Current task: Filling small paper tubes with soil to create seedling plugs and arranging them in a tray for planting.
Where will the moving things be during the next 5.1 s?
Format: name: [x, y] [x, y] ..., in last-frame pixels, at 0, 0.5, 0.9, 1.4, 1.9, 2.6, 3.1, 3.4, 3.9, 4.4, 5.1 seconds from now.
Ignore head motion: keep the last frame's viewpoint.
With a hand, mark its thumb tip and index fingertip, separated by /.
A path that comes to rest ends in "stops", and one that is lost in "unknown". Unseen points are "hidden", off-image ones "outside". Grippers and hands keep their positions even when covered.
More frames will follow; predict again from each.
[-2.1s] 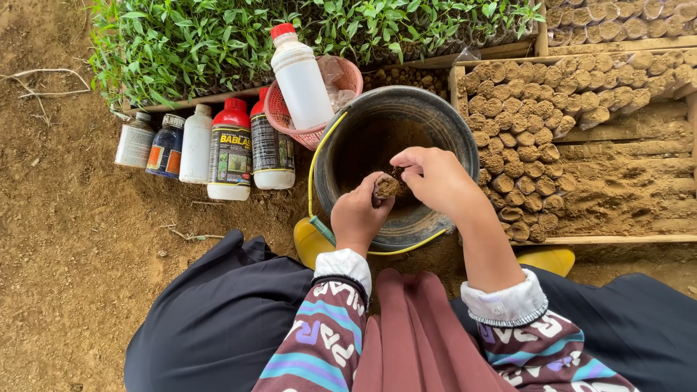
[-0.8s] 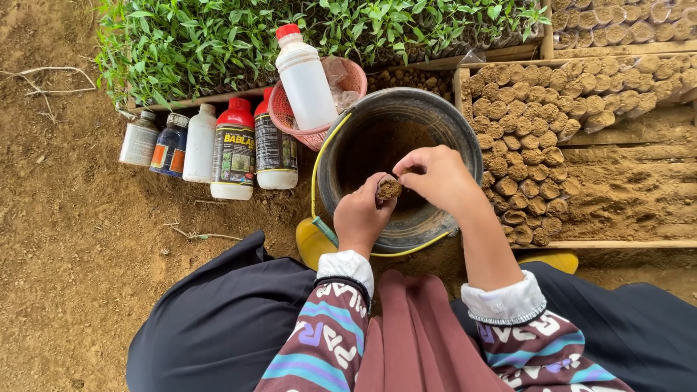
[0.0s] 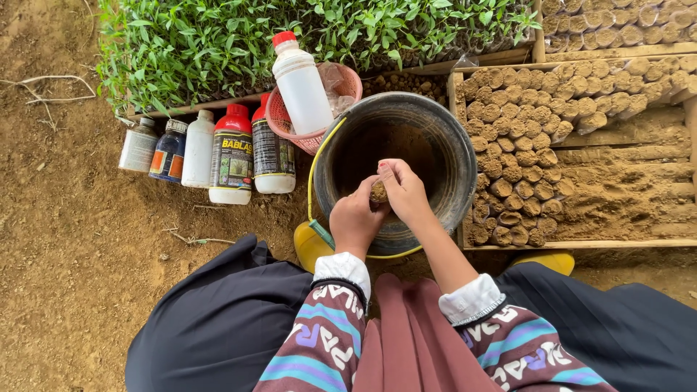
small soil-filled plastic tube: [379, 193] [378, 196] [376, 194] [369, 189] [407, 164] [625, 179] [570, 226] [537, 228] [526, 229] [527, 229] [521, 232]
left hand: [387, 199]/[376, 178] [390, 200]/[375, 185] [386, 200]/[375, 182] [382, 192]/[372, 177] [376, 187]/[367, 173] [392, 184]/[392, 176] [487, 216]/[466, 167] [483, 216]/[467, 169] stops
right hand: [381, 165]/[378, 165] [370, 169]/[378, 162] [371, 175]/[378, 170] [375, 179]/[372, 176] [409, 162]/[411, 157] [634, 169]/[636, 171] [570, 223]/[580, 219] [539, 227]/[545, 222] [536, 238]/[530, 225] [544, 240]/[529, 225] [533, 235]/[527, 228]

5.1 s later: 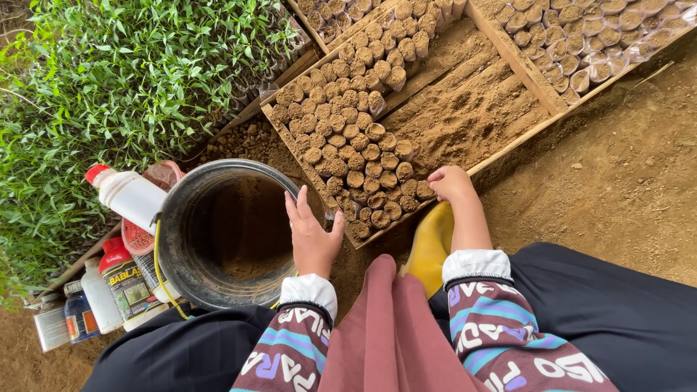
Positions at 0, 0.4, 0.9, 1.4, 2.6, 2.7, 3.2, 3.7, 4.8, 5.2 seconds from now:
left hand: [340, 214]/[303, 185] [340, 215]/[304, 186] [341, 216]/[308, 187] [339, 216]/[309, 189] [302, 228]/[313, 240] [292, 249]/[295, 243] [164, 242]/[166, 231] [183, 178]/[178, 169] [244, 188]/[235, 178] [260, 184]/[260, 188]
right hand: [435, 188]/[430, 183] [427, 189]/[428, 185] [422, 189]/[421, 183] [420, 195]/[419, 185] [349, 180]/[344, 169] [333, 191]/[326, 179] [273, 282]/[266, 266] [279, 305]/[272, 278] [324, 293]/[320, 286] [327, 292]/[321, 284]

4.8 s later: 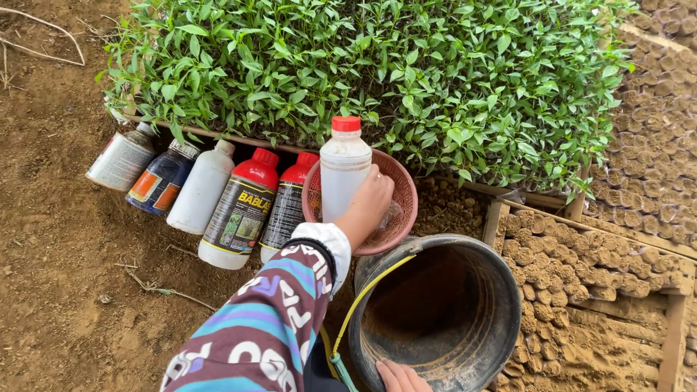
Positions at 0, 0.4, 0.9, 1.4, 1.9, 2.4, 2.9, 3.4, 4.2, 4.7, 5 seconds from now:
bunch of empty clear plastic tubes: hidden hidden [400, 193] [396, 174] [447, 237] [437, 274] stops
small clear plastic seedling tube: hidden hidden hidden hidden hidden hidden hidden [386, 301] [393, 290] [400, 288] [401, 285]
left hand: [378, 200]/[379, 182] [385, 204]/[378, 204] [390, 184]/[391, 181] [382, 174]/[396, 172] [424, 236]/[449, 229] [384, 288]/[412, 279] [382, 345]/[392, 324] [375, 290]/[389, 284] [385, 283]/[397, 279] [398, 303]/[404, 290] [401, 306]/[405, 289]
right hand: [381, 379]/[379, 366] [383, 380]/[382, 365] [386, 381]/[386, 365] outside/[390, 360] [368, 388]/[384, 355] [376, 389]/[388, 360] [402, 325]/[398, 323] [425, 296]/[419, 284] [400, 283]/[394, 278] [405, 279]/[402, 278] [409, 272]/[407, 277]

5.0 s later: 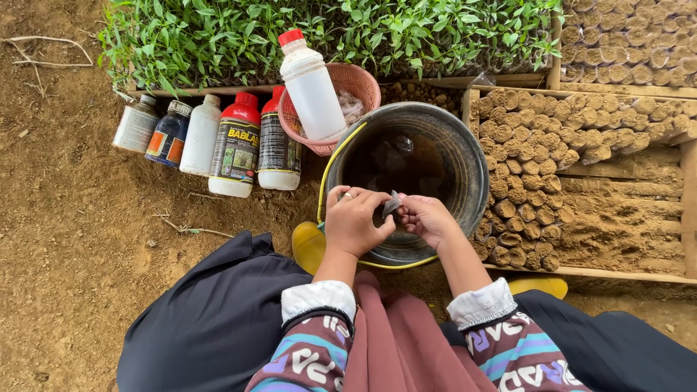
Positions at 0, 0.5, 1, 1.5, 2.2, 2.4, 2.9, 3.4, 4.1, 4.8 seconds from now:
small clear plastic seedling tube: [391, 204] [391, 203] [392, 201] [385, 190] [379, 185] [376, 181] [376, 189] [377, 194] stops
left hand: [389, 215]/[388, 199] [385, 214]/[387, 197] [381, 199]/[382, 196] [370, 192]/[370, 198] [366, 188]/[372, 191] [362, 188]/[371, 181] [367, 195]/[376, 190] [370, 199]/[376, 196] stops
right hand: [400, 196]/[400, 202] [400, 195]/[400, 203] [400, 193]/[401, 203] [388, 207]/[389, 201] [405, 220]/[403, 221] [409, 204]/[401, 191] [376, 224]/[366, 213] [376, 226]/[376, 215] [371, 221]/[374, 212] [372, 224]/[375, 219]

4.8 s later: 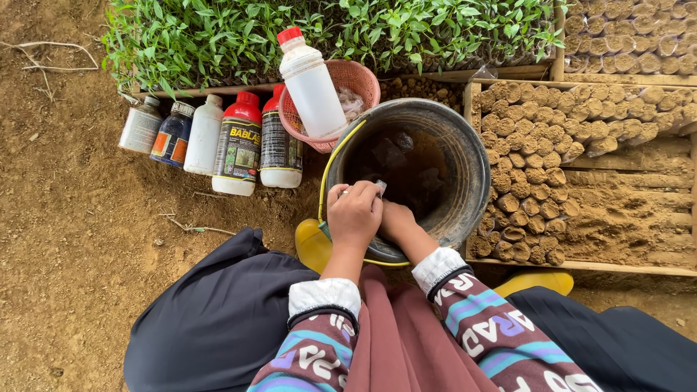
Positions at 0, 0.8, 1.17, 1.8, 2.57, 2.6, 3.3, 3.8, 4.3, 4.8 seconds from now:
right hand: [375, 219]/[378, 213] [374, 216]/[377, 209] [373, 216]/[377, 210] [391, 201]/[389, 195] [388, 223]/[384, 218] [389, 224]/[384, 217] [386, 202]/[389, 184] [386, 200]/[385, 185] stops

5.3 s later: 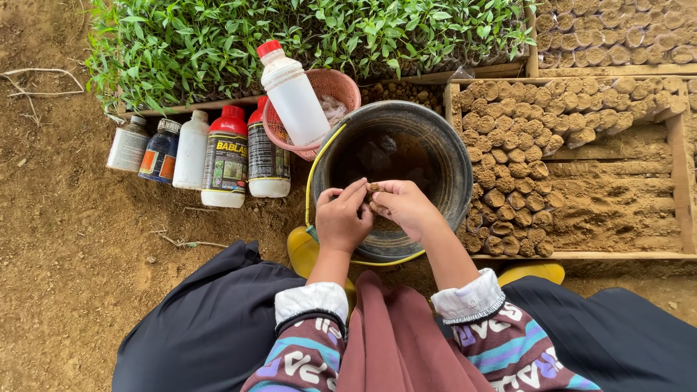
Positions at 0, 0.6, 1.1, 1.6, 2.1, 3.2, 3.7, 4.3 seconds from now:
left hand: [360, 205]/[368, 185] [359, 202]/[369, 185] [361, 200]/[372, 178] [359, 204]/[370, 185] [359, 203]/[369, 184] [359, 204]/[370, 184] [357, 205]/[368, 182] [359, 206]/[364, 170]
right hand: [376, 196]/[368, 189] [393, 199]/[389, 191] [376, 225]/[373, 221] [385, 205]/[380, 195] [378, 196]/[370, 187] [396, 217]/[375, 198] [376, 223]/[382, 189] [376, 200]/[374, 177]

